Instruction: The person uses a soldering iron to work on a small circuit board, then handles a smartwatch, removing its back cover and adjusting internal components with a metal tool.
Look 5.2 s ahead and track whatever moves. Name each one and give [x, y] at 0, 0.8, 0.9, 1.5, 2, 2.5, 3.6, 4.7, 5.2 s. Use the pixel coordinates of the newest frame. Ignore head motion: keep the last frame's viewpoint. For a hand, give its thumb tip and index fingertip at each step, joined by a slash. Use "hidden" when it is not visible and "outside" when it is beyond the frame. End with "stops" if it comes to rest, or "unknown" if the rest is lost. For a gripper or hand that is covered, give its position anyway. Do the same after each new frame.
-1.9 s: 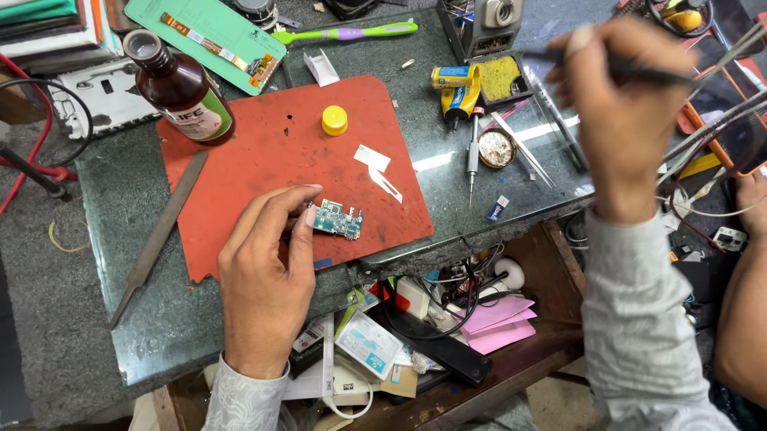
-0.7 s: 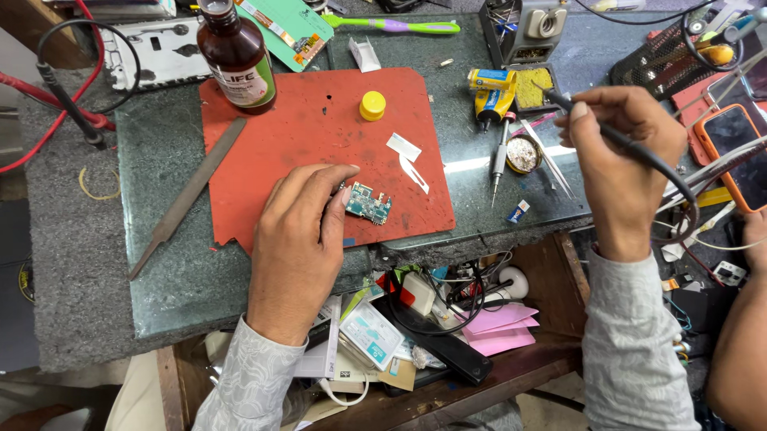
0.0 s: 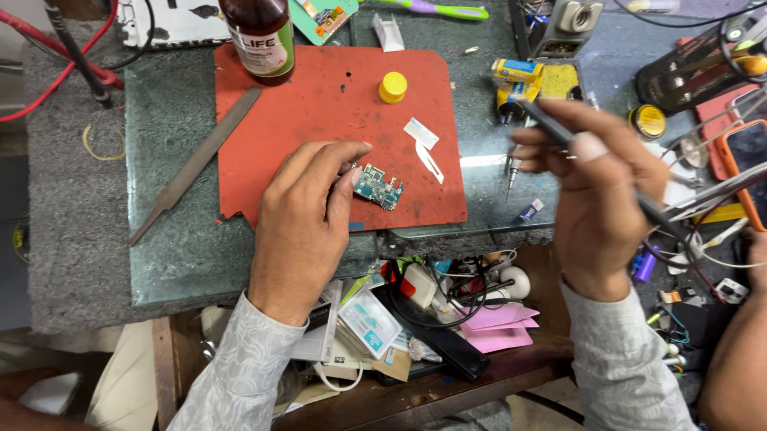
black soldering iron: [590, 159] [499, 232] [497, 231] stops
left hand: [351, 175]/[359, 149] [382, 200]/[367, 152] [385, 207]/[364, 156] [384, 206]/[364, 161] stops
right hand: [588, 154]/[560, 119] [430, 202]/[436, 189] [430, 203]/[435, 189] [423, 199]/[429, 189] [424, 201]/[426, 189] stops

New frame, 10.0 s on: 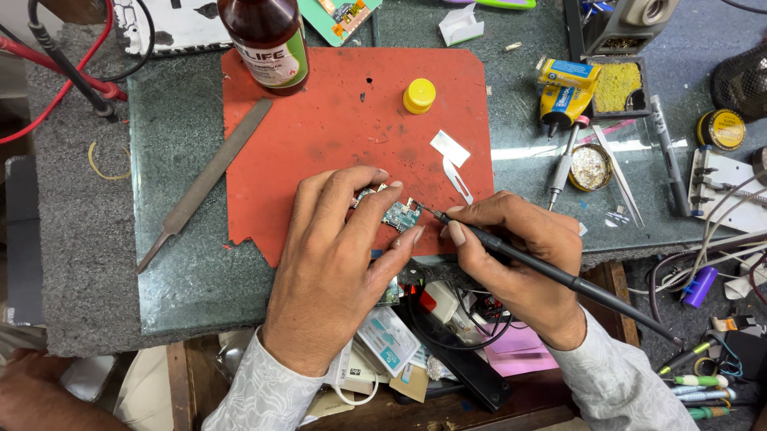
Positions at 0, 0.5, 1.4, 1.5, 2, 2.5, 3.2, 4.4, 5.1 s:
black soldering iron: [539, 266] [540, 264] [549, 267] [549, 267] [547, 269] [546, 270] [547, 267] [554, 263] [569, 227]
small teal circuit board: [392, 211] [392, 210] [391, 211] [391, 211] [391, 211] [390, 211] [391, 211] [391, 212] [390, 193]
left hand: [412, 240]/[395, 188] [411, 238]/[395, 187] [411, 237]/[394, 186] [410, 237]/[393, 186] [409, 238]/[393, 188] [411, 237]/[393, 187] [412, 238]/[394, 187] [411, 239]/[395, 189] [400, 230]/[372, 154]
right hand: [456, 228]/[459, 216] [458, 227]/[461, 216] [464, 228]/[468, 222] [463, 228]/[467, 222] [463, 229]/[467, 223] [462, 230]/[466, 223] [464, 226]/[467, 222] [470, 223]/[473, 217] [490, 210]/[473, 199]

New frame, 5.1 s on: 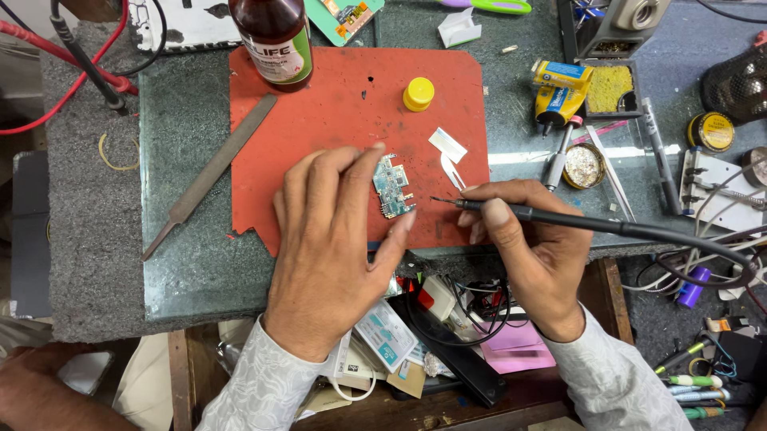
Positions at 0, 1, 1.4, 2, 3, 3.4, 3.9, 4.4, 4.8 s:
black soldering iron: [563, 220] [523, 277] [509, 276] stops
small teal circuit board: [392, 187] [403, 196] stops
left hand: [401, 223]/[375, 149] [370, 219]/[405, 178] [370, 221]/[407, 184] [372, 219]/[408, 185] [370, 219]/[406, 182] stops
right hand: [488, 204]/[471, 195] [442, 247]/[437, 230] [434, 251]/[428, 234] stops

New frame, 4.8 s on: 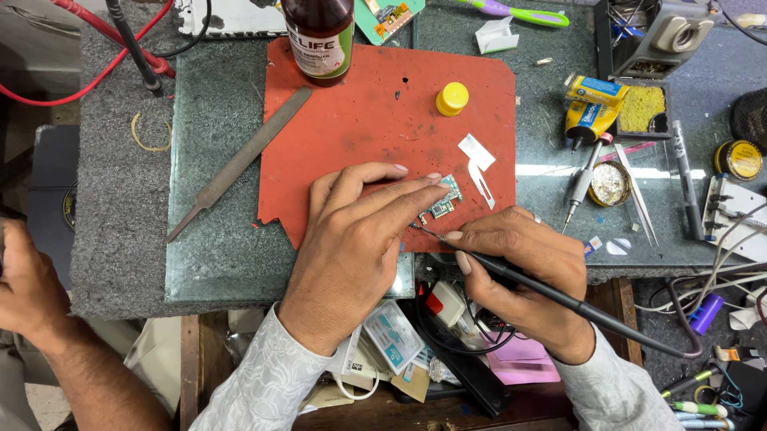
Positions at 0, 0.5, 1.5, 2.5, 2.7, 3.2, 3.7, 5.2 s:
black soldering iron: [539, 289] [534, 289] [535, 289] [541, 285] [541, 286] [546, 288] [543, 288] outside
left hand: [400, 221]/[442, 186] [401, 221]/[441, 186] [401, 222]/[441, 185] [401, 221]/[442, 187] [402, 222]/[442, 187] [400, 224]/[442, 186] [398, 223]/[441, 186] [413, 230]/[450, 192]
right hand: [461, 253]/[457, 236] [456, 252]/[454, 230] [457, 252]/[453, 230] [463, 245]/[461, 228] [462, 245]/[461, 228] [468, 250]/[466, 232] [465, 251]/[462, 235] [755, 57]/[757, 64]

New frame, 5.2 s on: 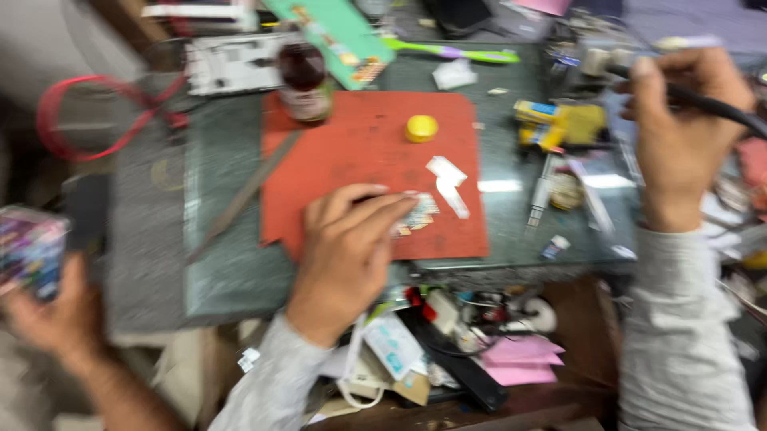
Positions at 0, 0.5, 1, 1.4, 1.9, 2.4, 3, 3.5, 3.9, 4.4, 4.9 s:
black soldering iron: [665, 90] hidden hidden hidden hidden [632, 78] [632, 78] [632, 78] [632, 78] [632, 78] hidden
small teal circuit board: [415, 214] [413, 214] [413, 213] [413, 229] [413, 229] [413, 229] [413, 229] [388, 164] [398, 139] [391, 144] [384, 156]
metal scalpel blade: [453, 199] [453, 199] [453, 199] [453, 199] [453, 199] [453, 199] [453, 199] [446, 204] [447, 219] [436, 223] [475, 174]
left hand: [389, 235]/[416, 200] [394, 230]/[416, 198] [404, 224]/[410, 200] [369, 239]/[368, 233] outside/[2, 266] [130, 289]/[107, 277] [416, 235]/[400, 176] [399, 179]/[385, 151] [386, 150]/[391, 121] [390, 159]/[385, 126] [376, 170]/[371, 141]

